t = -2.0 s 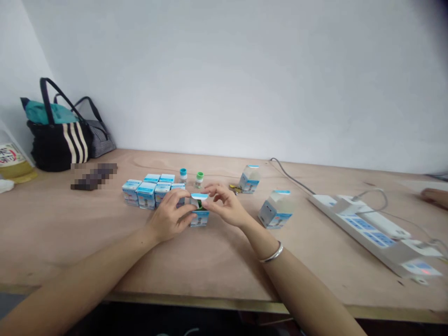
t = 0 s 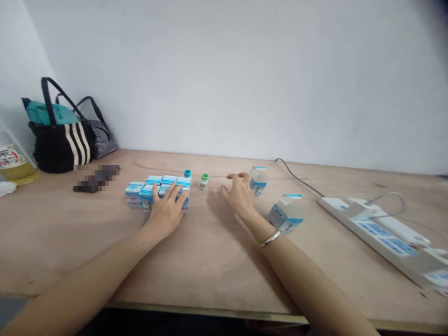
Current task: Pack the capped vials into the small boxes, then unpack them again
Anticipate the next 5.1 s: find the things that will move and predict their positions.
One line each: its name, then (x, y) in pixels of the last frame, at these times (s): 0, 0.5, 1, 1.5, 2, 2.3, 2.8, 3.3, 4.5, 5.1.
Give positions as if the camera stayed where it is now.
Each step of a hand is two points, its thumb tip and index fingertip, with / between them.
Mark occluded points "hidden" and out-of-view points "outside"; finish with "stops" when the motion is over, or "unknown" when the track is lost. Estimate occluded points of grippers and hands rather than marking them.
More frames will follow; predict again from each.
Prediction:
small blue and white box: (258, 182) (252, 173) (203, 205) (202, 212) (204, 217) (204, 215) (204, 215) (204, 216) stops
green-capped vial: (204, 181) (204, 181) (204, 181) (204, 181) (204, 181) (204, 181) (214, 175) (211, 200) (203, 210) (203, 210)
key ring with yellow tag: (243, 194) (243, 194) (243, 194) (243, 194) (243, 194) hidden hidden hidden (225, 190) (200, 195)
left hand: (182, 205)/(189, 193) (187, 207)/(191, 189) (194, 209)/(201, 194) (195, 216)/(202, 197) (200, 220)/(199, 210) (199, 219)/(198, 212) (198, 219)/(197, 209) (197, 220)/(197, 205) (196, 219)/(198, 205) (198, 220)/(202, 207)
right hand: (224, 186)/(227, 177) (236, 178)/(243, 167) (203, 211)/(197, 202) (209, 206)/(202, 199) (212, 205)/(205, 197) (217, 184)/(210, 180) (217, 177)/(221, 175) (216, 201)/(217, 191) (228, 197)/(221, 197) (204, 202)/(203, 198)

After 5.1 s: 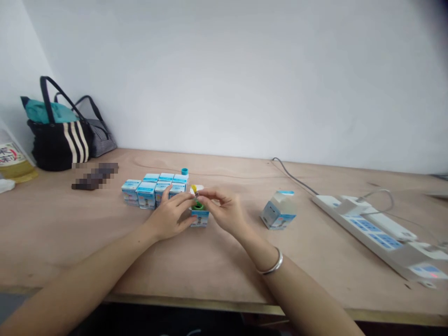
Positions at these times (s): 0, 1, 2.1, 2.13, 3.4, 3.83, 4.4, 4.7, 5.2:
small blue and white box: (199, 215) (200, 213) (202, 212) (202, 212) (191, 179) stops
small blue and white box: (279, 212) (279, 212) (279, 212) (279, 212) (279, 212) (283, 207) (203, 200) (194, 203) (202, 205)
left hand: (194, 215)/(198, 203) (194, 213)/(189, 194) (194, 211)/(194, 199) (194, 211)/(195, 199) (175, 203)/(183, 184) (177, 205)/(183, 185) (194, 213)/(193, 189) (192, 217)/(192, 188) (196, 218)/(191, 184)
right hand: (199, 198)/(198, 193) (212, 191)/(211, 189) (201, 205)/(203, 206) (201, 206)/(203, 207) (208, 181)/(210, 182) (237, 205)/(246, 205) (197, 206)/(189, 205) (189, 207)/(181, 209) (213, 198)/(204, 196)

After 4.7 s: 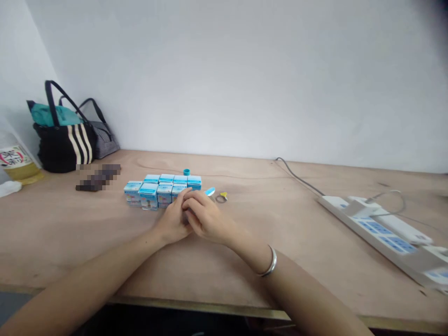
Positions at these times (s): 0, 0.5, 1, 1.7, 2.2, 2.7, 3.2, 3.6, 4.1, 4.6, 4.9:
small blue and white box: (196, 205) (204, 208) (204, 210) (203, 209) (203, 209) (202, 214) stops
blue-capped vial: (187, 173) (187, 173) (187, 173) (187, 172) (194, 170) (209, 189) (206, 202) (204, 207) stops
key ring with yellow tag: (222, 197) (222, 197) (222, 197) (222, 197) (222, 197) (222, 197) (222, 197) (222, 197) (228, 199) (203, 198) (206, 199)
left hand: (194, 219)/(194, 190) (199, 219)/(193, 185) (197, 220)/(197, 196) (197, 222)/(200, 204) (197, 220)/(201, 204) (196, 221)/(202, 201) (196, 220)/(201, 195) (196, 221)/(204, 205) stops
right hand: (191, 209)/(183, 211) (215, 200)/(206, 198) (214, 187)/(210, 182) (189, 172)/(189, 171) (197, 169)/(194, 168) (216, 190)/(218, 187) (207, 205)/(204, 195) (221, 190)/(220, 192) (225, 199)/(225, 201) (210, 200)/(211, 202) (215, 198)/(216, 201)

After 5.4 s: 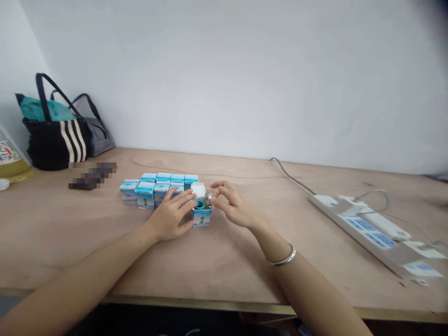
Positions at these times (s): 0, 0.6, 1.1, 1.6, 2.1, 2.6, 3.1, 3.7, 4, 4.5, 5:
small blue and white box: (177, 177) (177, 177) (177, 177) (177, 177) (177, 177) (176, 176) (197, 173) (207, 168) stops
small blue and white box: (191, 179) (191, 179) (191, 179) (191, 179) (191, 179) (190, 176) (209, 173) (219, 169) stops
small blue and white box: (202, 213) (201, 214) (200, 213) (201, 213) (192, 197) (188, 190) (209, 187) (222, 178) stops
small blue and white box: (128, 192) (128, 192) (128, 192) (128, 192) (128, 192) (144, 187) (156, 183) (170, 175) stops
small blue and white box: (144, 195) (144, 195) (144, 195) (144, 195) (144, 195) (147, 191) (170, 185) (183, 177) stops
small blue and white box: (161, 193) (161, 193) (161, 193) (161, 193) (161, 193) (161, 193) (182, 187) (197, 178) stops
small blue and white box: (176, 188) (176, 188) (176, 188) (176, 188) (176, 188) (175, 193) (196, 187) (209, 180) stops
small blue and white box: (148, 177) (148, 177) (148, 177) (148, 177) (148, 177) (149, 176) (171, 171) (184, 166) stops
small blue and white box: (163, 176) (163, 176) (163, 176) (163, 176) (163, 176) (163, 176) (184, 172) (196, 167) stops
left hand: (194, 218)/(199, 205) (193, 215)/(196, 195) (193, 212)/(196, 207) (193, 213)/(198, 209) (186, 205)/(187, 187) (161, 200)/(152, 170) (182, 194)/(178, 171) (195, 197)/(197, 180) (188, 228)/(192, 203) (189, 228)/(192, 204) (169, 180)/(169, 169)
right hand: (212, 198)/(215, 201) (211, 196)/(211, 188) (206, 204)/(205, 202) (204, 221)/(206, 207) (195, 204)/(196, 190) (175, 202)/(183, 172) (193, 196)/(195, 173) (202, 191)/(203, 181) (200, 230)/(195, 203) stops

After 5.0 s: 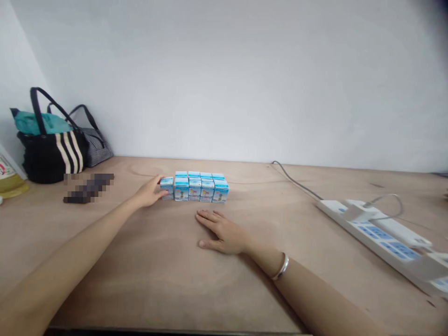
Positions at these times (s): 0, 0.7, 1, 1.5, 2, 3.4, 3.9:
small blue and white box: (167, 188) (195, 220) (196, 222) (197, 222) (195, 225) (184, 228) (182, 225)
pink-capped vial: hidden hidden (194, 218) (194, 218) (194, 218) hidden (217, 206)
left hand: (167, 189)/(167, 177) (196, 230)/(190, 200) (195, 231)/(187, 199) (197, 231)/(197, 205) (195, 229)/(187, 210) (192, 232)/(191, 220) (189, 228)/(189, 220)
right hand: (201, 244)/(195, 216) (193, 223)/(189, 206) (193, 200)/(191, 204) (198, 214)/(210, 208) (208, 212)/(199, 213) (198, 224)/(196, 230) (222, 199)/(223, 203)

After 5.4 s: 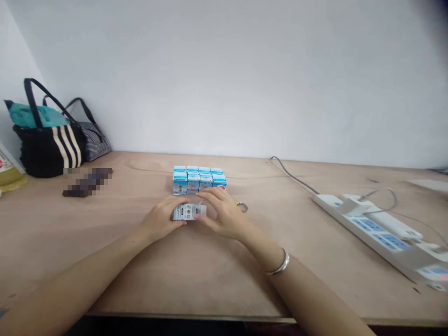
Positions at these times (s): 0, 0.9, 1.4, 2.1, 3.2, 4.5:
small blue and white box: (219, 181) (219, 181) (219, 181) (219, 181) (219, 181) (198, 211)
small blue and white box: (186, 212) (193, 217) (193, 223) (196, 222) (153, 188) (153, 188)
pink-capped vial: (221, 189) (221, 189) (221, 189) (221, 189) (218, 194) (203, 188)
left hand: (185, 220)/(188, 200) (175, 212)/(185, 203) (185, 234)/(196, 226) (189, 215)/(192, 215) (183, 213)/(185, 206) (190, 218)/(188, 195)
right hand: (199, 212)/(199, 197) (202, 226)/(207, 223) (203, 233)/(197, 230) (204, 214)/(208, 215) (217, 195)/(225, 195) (198, 213)/(199, 197)

